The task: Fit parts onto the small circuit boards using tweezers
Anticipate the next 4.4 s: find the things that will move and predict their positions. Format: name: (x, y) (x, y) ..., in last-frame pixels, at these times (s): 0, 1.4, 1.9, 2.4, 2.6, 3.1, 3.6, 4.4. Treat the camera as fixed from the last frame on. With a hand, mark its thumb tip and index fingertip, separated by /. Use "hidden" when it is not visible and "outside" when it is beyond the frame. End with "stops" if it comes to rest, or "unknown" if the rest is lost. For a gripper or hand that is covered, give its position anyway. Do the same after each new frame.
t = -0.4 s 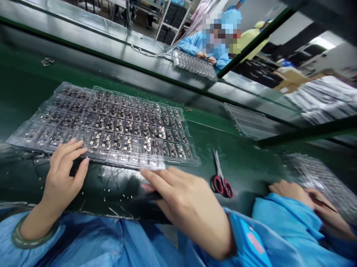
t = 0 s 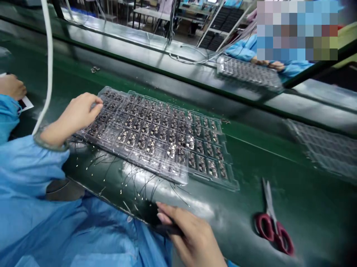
black tweezers: (170, 230) (269, 259) outside outside outside outside outside hidden
small circuit board: hidden hidden hidden hidden (193, 259) (182, 228) outside hidden
right hand: (164, 219)/(154, 210) (240, 232)/(225, 224) outside outside/(226, 251) outside/(194, 240) (193, 237)/(189, 237) outside unknown

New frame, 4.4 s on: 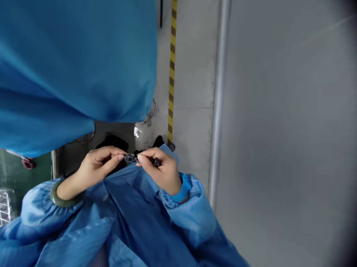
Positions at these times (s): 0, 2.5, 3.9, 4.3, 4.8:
black tweezers: (156, 162) (103, 151) (57, 200) (15, 215) (38, 209)
clear sheet of black pads: hidden hidden (32, 215) (24, 231) (27, 225)
small circuit board: (131, 158) (66, 161) (47, 233) (51, 232) (53, 228)
left hand: (122, 156)/(126, 156) (67, 169)/(70, 170) (41, 236)/(50, 233) (46, 236)/(53, 235) (49, 235)/(56, 231)
right hand: (138, 158)/(139, 160) (104, 151)/(100, 141) (55, 202)/(49, 196) (9, 224)/(26, 214) (39, 218)/(42, 214)

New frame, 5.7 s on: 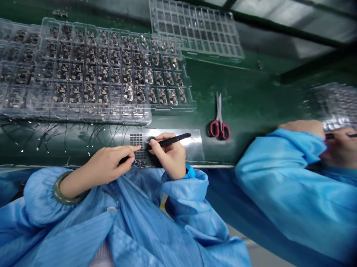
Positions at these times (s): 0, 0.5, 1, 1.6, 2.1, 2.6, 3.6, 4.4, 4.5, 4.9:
black tweezers: (169, 141) (170, 141) (164, 141) (161, 140) (161, 141) (163, 144) (135, 167) (114, 176) (119, 173) (132, 158)
small circuit board: (139, 164) (139, 164) (136, 158) (135, 157) (134, 157) (134, 156) (114, 164) (97, 175) (99, 170) (106, 156)
left hand: (131, 159)/(131, 164) (132, 158)/(130, 164) (132, 152)/(131, 157) (130, 151)/(130, 156) (131, 151)/(130, 155) (130, 150)/(128, 155) (112, 155)/(110, 160) (94, 170)/(94, 177) (97, 167)/(98, 172) (97, 156)/(102, 145)
right hand: (152, 141)/(154, 139) (155, 138)/(160, 136) (148, 139)/(152, 132) (144, 138)/(148, 131) (145, 138)/(148, 131) (143, 141)/(148, 135) (117, 164)/(121, 166) (95, 177)/(101, 178) (99, 172)/(104, 172) (109, 157)/(110, 152)

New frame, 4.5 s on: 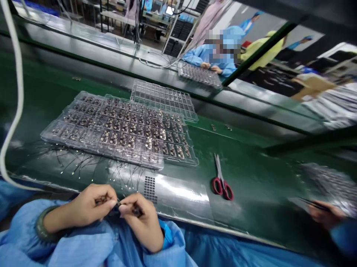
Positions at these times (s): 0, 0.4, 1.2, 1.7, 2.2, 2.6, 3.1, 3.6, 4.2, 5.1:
black tweezers: (137, 211) (151, 199) (165, 151) (139, 139) (123, 132) (152, 158) (174, 186) (179, 190) (153, 174) (153, 181)
small circuit board: (118, 205) (129, 191) (140, 139) hidden hidden hidden hidden hidden hidden hidden
left hand: (117, 201)/(113, 208) (121, 190)/(126, 181) (105, 168)/(110, 157) (95, 149)/(100, 144) (94, 148)/(99, 143) (83, 123)/(85, 122) (89, 118)/(85, 116) (85, 120)/(86, 117) (132, 175)/(141, 172) (134, 171)/(135, 175)
right hand: (120, 206)/(122, 208) (133, 193)/(132, 189) (145, 144)/(143, 140) (103, 128)/(102, 125) (122, 126)/(122, 124) (151, 153)/(148, 149) (174, 182)/(169, 177) (176, 184)/(173, 177) (142, 170)/(132, 180) (138, 178)/(135, 181)

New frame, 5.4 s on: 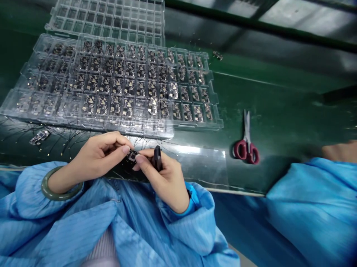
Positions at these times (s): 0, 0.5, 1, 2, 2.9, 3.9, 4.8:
black tweezers: (157, 159) (160, 165) (201, 160) (196, 168) (197, 169) (188, 158) (187, 161)
clear sheet of black pads: (183, 163) (183, 163) (183, 163) (182, 160) (185, 158) (157, 154) (157, 154)
small circuit board: (132, 156) (135, 160) (153, 174) (154, 182) (154, 182) (153, 175) (152, 172)
left hand: (129, 148)/(132, 152) (130, 151)/(127, 157) (148, 166)/(147, 172) (147, 175)/(145, 181) (148, 175)/(144, 181) (149, 168)/(148, 172) (149, 165)/(148, 170)
right hand: (137, 156)/(134, 160) (147, 159)/(142, 162) (180, 151)/(184, 154) (176, 159)/(179, 165) (174, 159)/(177, 165) (168, 150)/(172, 160) (162, 151)/(167, 160)

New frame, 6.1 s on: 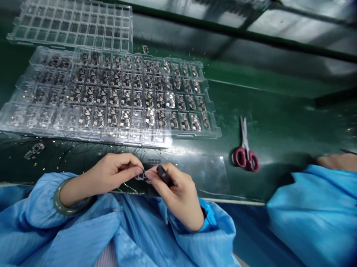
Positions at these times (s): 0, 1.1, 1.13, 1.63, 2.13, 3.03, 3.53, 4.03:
black tweezers: (164, 176) (170, 122) (183, 119) (229, 117) (262, 104) (265, 88) (247, 68) (247, 59)
clear tray of circuit boards: (142, 93) (142, 93) (142, 93) (143, 97) (157, 87) (189, 60) (177, 50) (177, 42)
small circuit board: (142, 176) (158, 115) (158, 115) hidden hidden hidden hidden hidden
left hand: (140, 169)/(140, 174) (116, 160)/(114, 136) (118, 159)/(116, 136) (140, 149)/(144, 131) (131, 153)/(138, 140) (127, 153)/(139, 149) (127, 152)/(138, 149) (129, 154)/(140, 150)
right hand: (148, 173)/(149, 177) (168, 121)/(167, 109) (177, 117)/(177, 106) (209, 113)/(208, 122) (237, 98)/(234, 111) (252, 75)/(243, 77) (237, 60)/(230, 63) (233, 44)/(238, 40)

